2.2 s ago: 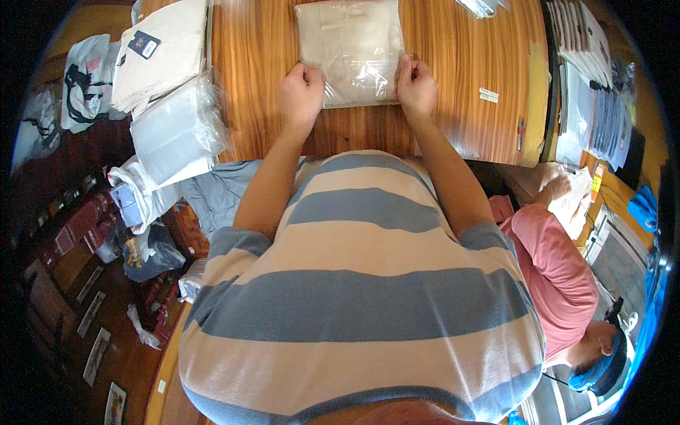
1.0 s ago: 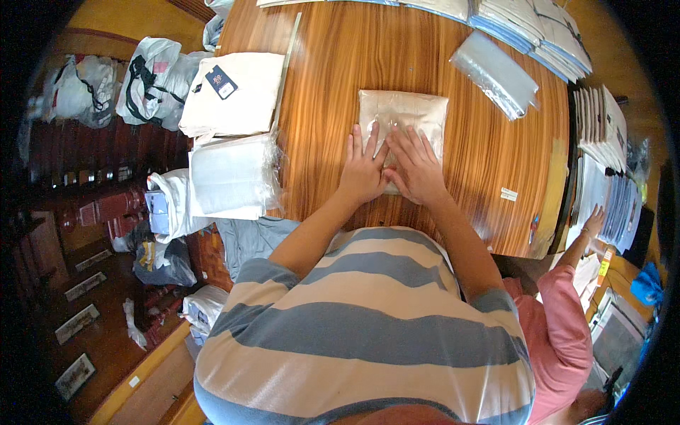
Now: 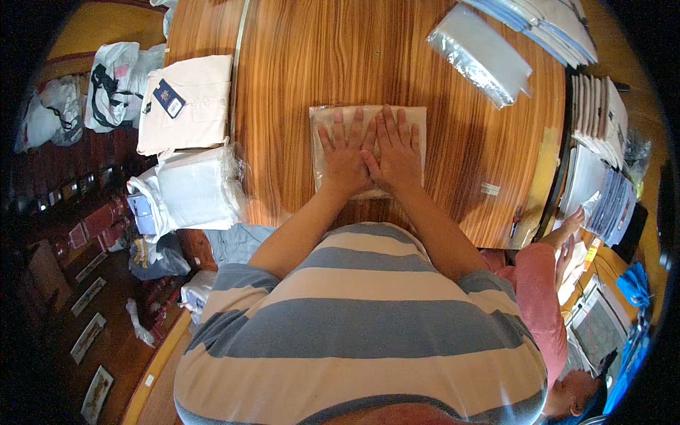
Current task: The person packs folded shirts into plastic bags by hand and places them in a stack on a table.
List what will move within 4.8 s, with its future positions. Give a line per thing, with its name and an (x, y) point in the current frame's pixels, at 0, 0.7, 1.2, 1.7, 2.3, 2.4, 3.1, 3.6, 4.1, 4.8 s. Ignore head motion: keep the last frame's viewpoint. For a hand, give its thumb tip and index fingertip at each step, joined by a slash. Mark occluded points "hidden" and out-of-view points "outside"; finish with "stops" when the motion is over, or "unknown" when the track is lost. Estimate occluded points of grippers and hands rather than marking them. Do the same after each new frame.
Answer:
bagged folded beige shirt: (368, 151) (370, 151) (368, 151) (372, 167) (354, 134) (356, 129) (353, 78) outside stops
left hand: (374, 154)/(371, 120) (376, 154)/(373, 119) (364, 191)/(350, 139) (327, 171)/(320, 157) (338, 190)/(329, 167) (317, 175)/(305, 162) (313, 112)/(318, 98) outside (329, 87)/(319, 70) (249, 106)/(258, 81)
right hand: (363, 152)/(381, 115) (364, 150)/(381, 116) (367, 125)/(373, 102) (412, 162)/(428, 148) (452, 153)/(432, 152) (427, 154)/(422, 155) (398, 103)/(399, 89) (437, 49)/(446, 33) (361, 80)/(357, 81) (220, 89)/(232, 76)

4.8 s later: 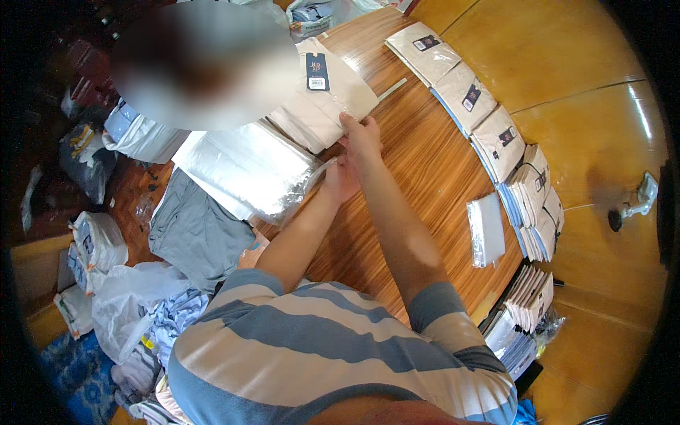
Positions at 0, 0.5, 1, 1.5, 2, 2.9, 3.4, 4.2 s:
folded beige shirt with navy tag: (321, 93) (377, 206) (388, 256) (387, 257) (384, 252) (387, 259) stops
left hand: (345, 147)/(366, 139) (326, 169)/(355, 169) (356, 233)/(359, 218) (363, 229)/(362, 219) (354, 240)/(352, 236) (350, 244)/(345, 242) (323, 277)/(320, 274) (363, 266)/(377, 248)
right hand: (343, 114)/(352, 113) (397, 242)/(404, 233) (390, 266)/(410, 257) (396, 275)/(413, 261) (414, 265)/(429, 260) (409, 273)/(411, 253) (416, 271)/(432, 266) (401, 267)/(416, 266)

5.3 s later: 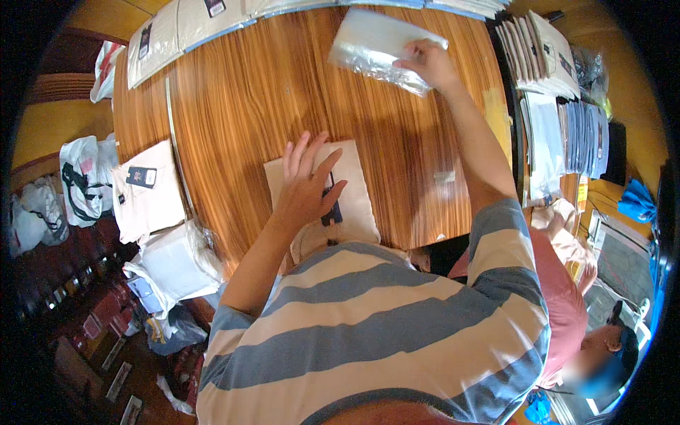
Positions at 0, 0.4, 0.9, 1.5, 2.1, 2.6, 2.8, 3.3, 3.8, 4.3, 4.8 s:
clear plastic bag: (385, 49) (403, 20) (358, 118) (289, 120) (262, 129) (272, 118) (290, 115) (304, 113) (307, 164) (294, 178) (301, 182)
left hand: (341, 185)/(335, 153) (359, 162)/(357, 132) (320, 70)/(356, 58) (225, 119)/(209, 94) (248, 92)/(235, 72) (230, 100)/(239, 93) (256, 115)/(266, 112) (264, 111)/(268, 107) (274, 144)/(267, 138) (268, 161)/(267, 156) (268, 172)/(266, 158)
right hand: (402, 55)/(411, 49) (434, 10)/(436, 7) (407, 151)/(401, 133) (341, 109)/(337, 106) (330, 102)/(320, 127) (328, 104)/(321, 106) (336, 91)/(330, 90) (367, 107)/(365, 106) (356, 125)/(359, 125) (352, 135)/(353, 136) (360, 149)/(358, 146)

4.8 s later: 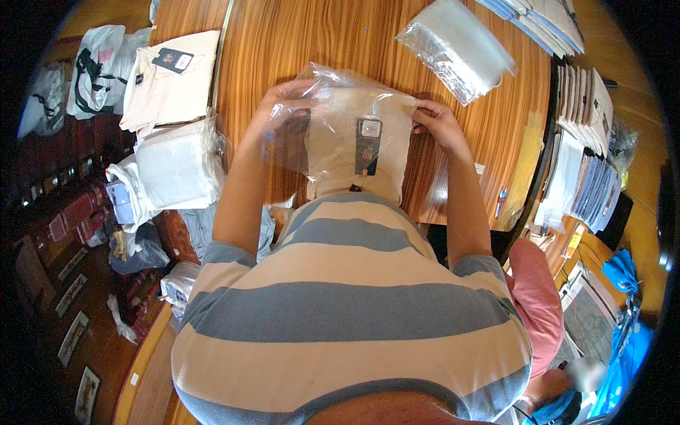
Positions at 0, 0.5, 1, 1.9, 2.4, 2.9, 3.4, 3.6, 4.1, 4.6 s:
folded beige shirt with navy tag: (359, 145) (356, 146) (354, 145) (357, 145) (357, 144) (356, 145) (355, 144) (356, 143) (345, 142) (332, 107)
clear plastic bag: (340, 119) (340, 115) (341, 108) (356, 122) (354, 118) (353, 123) (354, 119) (354, 117) (344, 138) (332, 106)
left hand: (313, 96)/(313, 83) (309, 93)/(309, 91) (302, 100)/(301, 95) (316, 139)/(309, 115) (316, 119)/(315, 114) (308, 150)/(310, 144) (315, 164)/(295, 134) (312, 158)/(306, 135) (311, 208)/(315, 200) (362, 165)/(358, 163)
right hand: (409, 110)/(406, 108) (402, 109)/(402, 110) (398, 103)/(399, 102) (393, 146)/(405, 128) (403, 122)/(408, 119) (401, 154)/(406, 149) (395, 168)/(418, 146) (396, 167)/(407, 152) (392, 204)/(397, 203) (381, 148)/(376, 152)

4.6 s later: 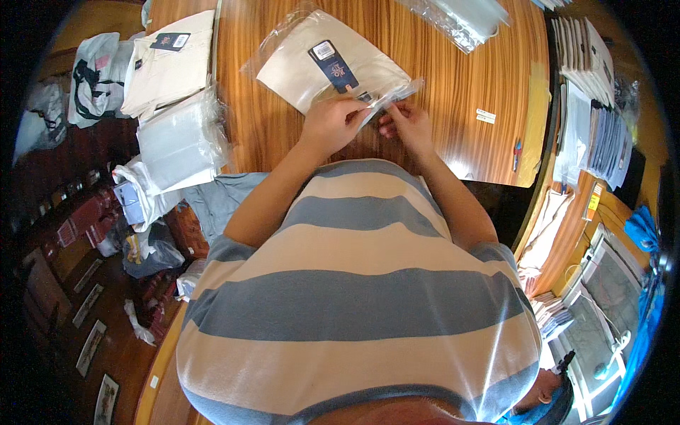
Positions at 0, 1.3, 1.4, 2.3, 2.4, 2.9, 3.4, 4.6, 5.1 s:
folded beige shirt with navy tag: (331, 66) (338, 99) (344, 100) (340, 77) (347, 69) (357, 60) (365, 46) (378, 50) (383, 55)
clear plastic bag: (331, 66) (345, 108) (351, 111) (349, 81) (354, 74) (361, 70) (371, 58) (379, 62) (383, 68)
left hand: (369, 118)/(364, 118) (342, 163)/(355, 154) (339, 156)/(351, 146) (387, 111)/(385, 68) (381, 112)/(390, 71) (400, 97)/(412, 74) (408, 106)/(422, 91) (402, 117)/(432, 108) (400, 121)/(433, 113)
right hand: (386, 105)/(383, 110) (396, 167)/(395, 167) (403, 171)/(416, 158) (444, 120)/(454, 112) (435, 107)/(441, 95) (424, 128)/(425, 111) (437, 113)/(434, 107) (413, 144)/(413, 137) (394, 150)/(395, 143)

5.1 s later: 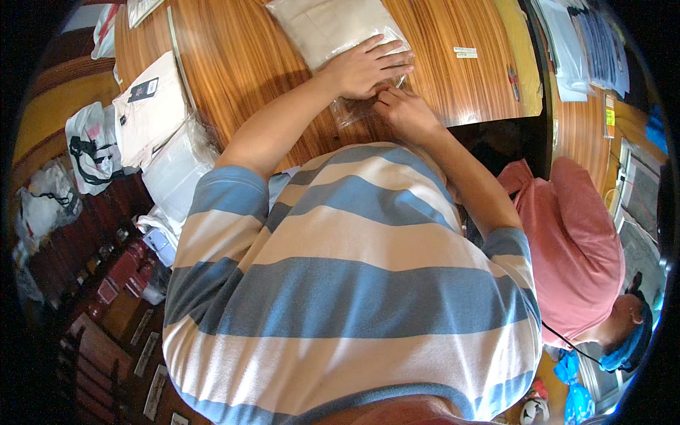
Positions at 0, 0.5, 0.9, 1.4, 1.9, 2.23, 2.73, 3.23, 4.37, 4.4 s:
folded beige shirt with navy tag: (342, 30) (346, 30) (345, 30) (349, 32) (345, 51) (349, 60) (344, 46) (343, 45) (343, 39) (343, 39)
clear plastic bag: (346, 40) (349, 41) (349, 41) (353, 44) (349, 63) (353, 72) (345, 47) (343, 45) (343, 39) (343, 39)
left hand: (383, 86)/(413, 68) (380, 79)/(413, 70) (393, 89)/(414, 71) (396, 90)/(415, 70) (353, 122)/(364, 95) (332, 153)/(346, 132) (306, 71)/(314, 74) (304, 64)/(303, 75) (354, 69)/(343, 39) (354, 68)/(344, 39)
right hand: (385, 115)/(384, 109) (370, 120)/(368, 112) (380, 140)/(374, 132) (371, 147)/(359, 139) (410, 137)/(392, 117) (420, 139)/(407, 130) (401, 52)/(395, 60) (398, 45)/(401, 58) (376, 58)/(379, 37) (371, 60)/(372, 36)

